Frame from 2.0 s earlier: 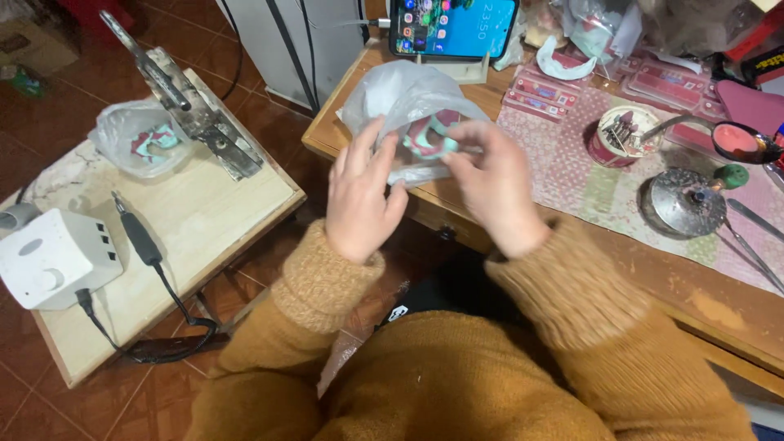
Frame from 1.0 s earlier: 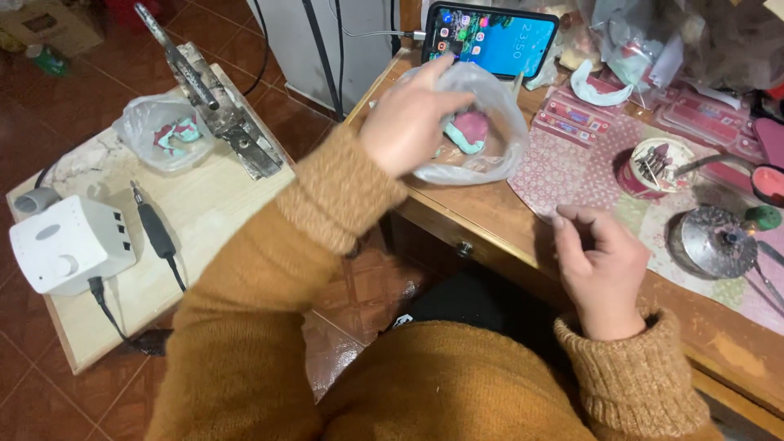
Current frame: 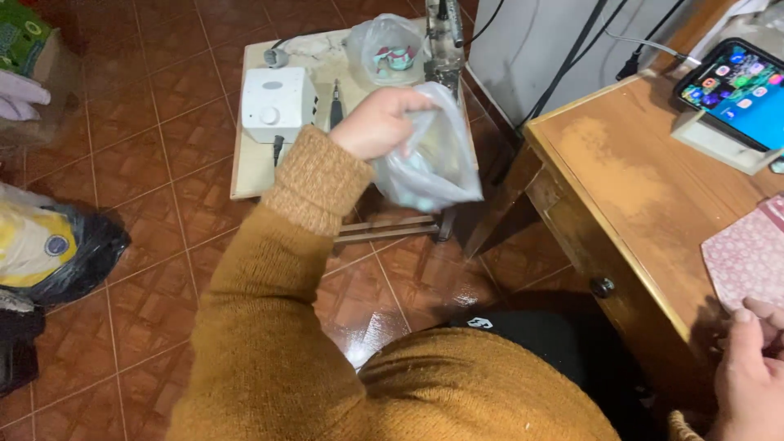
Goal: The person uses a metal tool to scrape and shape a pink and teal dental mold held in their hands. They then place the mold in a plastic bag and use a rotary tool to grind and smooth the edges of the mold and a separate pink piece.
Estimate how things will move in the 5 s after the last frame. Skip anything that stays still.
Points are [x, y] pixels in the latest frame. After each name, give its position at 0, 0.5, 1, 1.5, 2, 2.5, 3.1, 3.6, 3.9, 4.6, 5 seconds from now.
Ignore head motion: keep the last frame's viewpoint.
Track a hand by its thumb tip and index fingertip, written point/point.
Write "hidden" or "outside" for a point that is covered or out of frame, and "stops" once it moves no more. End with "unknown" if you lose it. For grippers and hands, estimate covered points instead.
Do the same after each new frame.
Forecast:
translucent plastic bag: [429, 153] [398, 128] [377, 144] stops
pink and teal dental mold: [419, 190] [405, 162] [394, 139] stops
pink-tipped grinding bit: hidden hidden hidden hidden hidden hidden hidden [772, 212] [629, 215] [628, 215] [610, 211]
left hand: [412, 128]/[446, 106] [373, 139]/[405, 129] [400, 141]/[410, 106] [594, 218]/[618, 185] [667, 232]/[637, 236] outside outside [766, 228]/[768, 210] [636, 218]/[620, 211] [631, 223]/[623, 207] [585, 226]/[585, 179]
right hand: [742, 330]/[740, 317] [746, 324]/[740, 318] [727, 327]/[726, 326] [753, 328]/[771, 327] outside outside outside [780, 395]/outside [772, 403]/[778, 407] [727, 410]/[728, 413] [718, 378]/[717, 376]

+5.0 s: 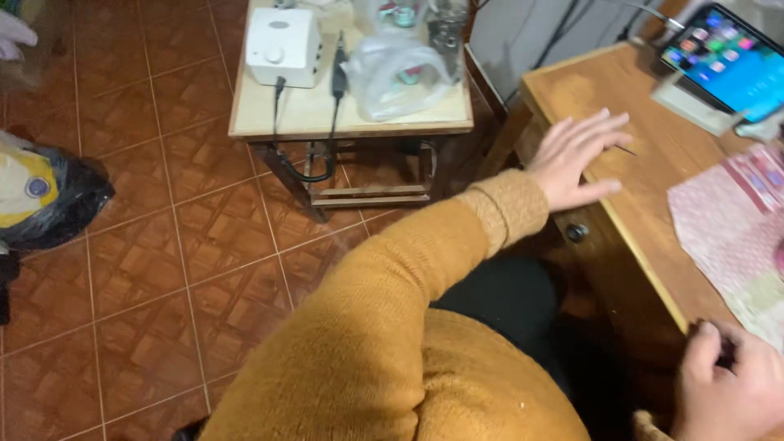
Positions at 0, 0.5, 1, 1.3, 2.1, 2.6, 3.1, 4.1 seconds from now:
black rotary handpiece: [339, 71] [362, 68] [341, 50] [440, 149] [483, 224] [532, 250] [559, 259] [602, 263]
pink-tipped grinding bit: [622, 148] [622, 148] [622, 148] [622, 148] [622, 148] [622, 148] [637, 156] [669, 172]
small metal bur: [341, 34] [345, 19] outside [453, 56] [516, 157] [723, 141] outside hidden
left hand: [612, 187]/[624, 138] [363, 94]/[351, 67] [350, 80]/[319, 36] [427, 176]/[411, 140] [505, 224]/[517, 237] [678, 157]/[672, 155] [747, 217]/[760, 216] [654, 171]/[652, 158]
right hand: [710, 344]/[708, 344] [629, 324]/[623, 317] [441, 207]/[438, 201] [420, 163]/[411, 157] [461, 272]/[466, 230] [503, 262]/[519, 262] [541, 268]/[545, 271] [579, 269]/[569, 276]

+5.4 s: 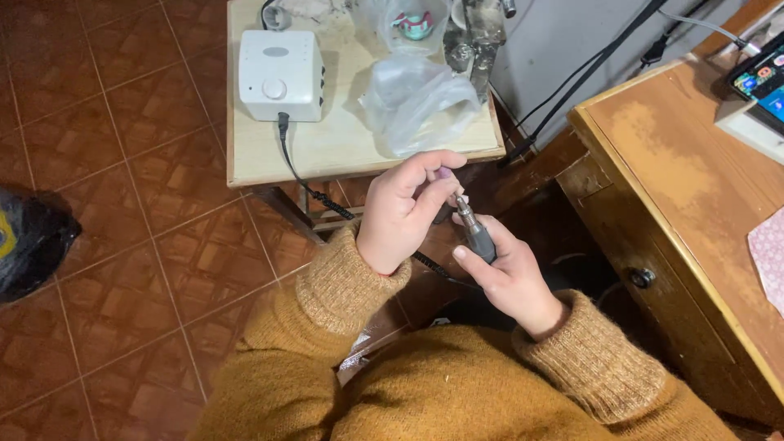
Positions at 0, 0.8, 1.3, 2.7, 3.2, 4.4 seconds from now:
black rotary handpiece: [475, 233] [464, 215] [329, 97] hidden [348, 118] [348, 118]
pink-tipped grinding bit: [446, 179] [443, 155] [310, 46] hidden hidden [390, 67]
teal upper dental cast: [416, 27] [416, 27] [416, 27] [408, 33] [494, 125] [614, 252]
pink denture plate: hidden hidden hidden hidden [511, 110] [601, 248]
left hand: [450, 181]/[458, 159] [459, 197]/[450, 161] [344, 116]/[315, 89] [406, 42]/[402, 29] [481, 136]/[482, 110] [594, 273]/[671, 231]
right hand: [457, 254]/[459, 221] [485, 201]/[463, 221] [445, 229]/[442, 200] [520, 226]/[518, 221] [537, 205]/[534, 176] [645, 257]/[591, 219]

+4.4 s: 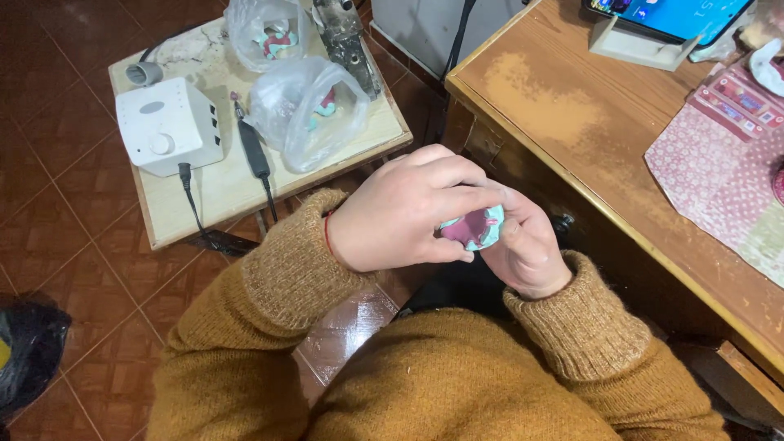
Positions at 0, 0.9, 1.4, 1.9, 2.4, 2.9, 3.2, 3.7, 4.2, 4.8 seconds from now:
teal upper dental cast: [483, 228] [484, 225] [487, 224] [499, 226] [535, 238] [542, 242] [541, 236] [533, 233] [526, 227] [526, 223]
pink denture plate: [466, 228] [469, 226] [472, 227] [490, 229] hidden hidden hidden hidden [527, 230] [526, 227]
left hand: [462, 256]/[506, 200] [470, 246]/[497, 197] [471, 248]/[495, 200] [485, 250]/[499, 200] [511, 235]/[495, 210] [498, 228]/[502, 213] [501, 237]/[499, 220] [503, 229]/[507, 198] [497, 228]/[503, 198] [502, 222]/[501, 192]
right hand: [509, 227]/[466, 196] [516, 219]/[466, 192] [515, 219]/[468, 193] [522, 217]/[479, 203] [555, 220]/[530, 197] [567, 211]/[540, 209] [579, 207]/[537, 203] [574, 205]/[531, 209] [568, 200]/[521, 201] [567, 196]/[521, 204]

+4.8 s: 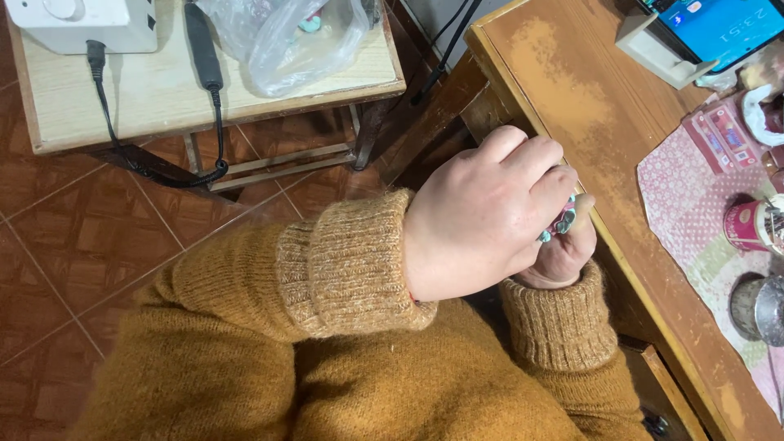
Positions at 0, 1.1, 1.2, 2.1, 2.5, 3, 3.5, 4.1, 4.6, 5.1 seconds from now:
teal upper dental cast: [562, 219] [587, 196] [584, 198] [569, 257] [562, 256] [568, 250] [580, 225] [578, 223] [575, 242] [659, 204]
pink denture plate: [556, 223] [574, 181] [573, 183] [547, 257] [543, 257] [549, 253] [576, 216] [574, 215] [544, 241] [593, 101]
left hand: [546, 214]/[559, 181] [546, 232]/[561, 199] [547, 236]/[564, 205] [541, 264]/[598, 217] [547, 249]/[581, 226] [547, 256]/[588, 219] [546, 254]/[570, 240] [542, 258]/[566, 242] [547, 261]/[606, 204] [600, 136]/[637, 73]
right hand: [594, 199]/[543, 197] [610, 225]/[573, 142] [605, 230]/[572, 150] [594, 260]/[536, 202] [591, 252]/[535, 219] [591, 245]/[541, 210] [603, 259]/[567, 172] [604, 254]/[566, 173] [598, 239]/[536, 188] [685, 236]/[643, 163]

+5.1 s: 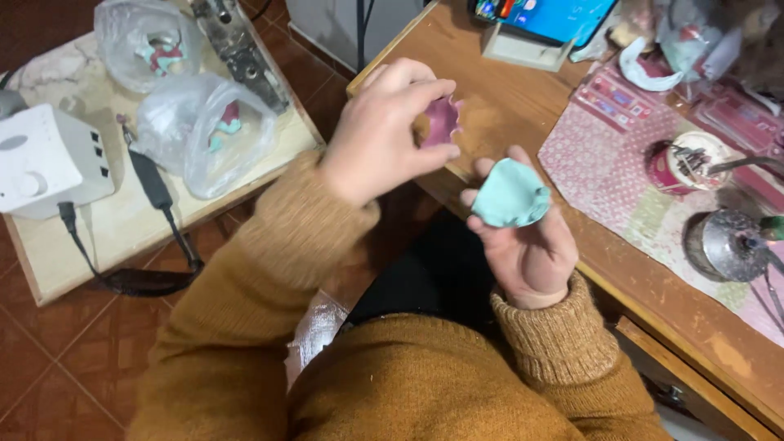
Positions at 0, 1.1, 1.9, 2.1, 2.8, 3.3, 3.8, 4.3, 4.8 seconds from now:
teal upper dental cast: [510, 196] [151, 123] [179, 71] stops
pink denture plate: [440, 121] [480, 116] stops
horseshoe-shaped teal and pink dental mold: [159, 54] [159, 54] hidden hidden hidden [156, 56] [129, 53] [225, 94] [455, 176]
left hand: [452, 151]/[452, 93] [222, 155]/[192, 105] [171, 48]/[167, 38] [156, 30]/[158, 18] [176, 38]/[168, 31] [144, 55]/[138, 52] [125, 50]/[98, 61] [203, 83]/[205, 105] [429, 170]/[410, 136]
right hand: [550, 214]/[505, 156] [342, 223]/[323, 193] [377, 206]/[362, 184] [382, 206]/[364, 184] [387, 207]/[367, 193] [391, 208]/[369, 197] [394, 208]/[372, 196] [378, 205]/[363, 180] [456, 220]/[494, 123]

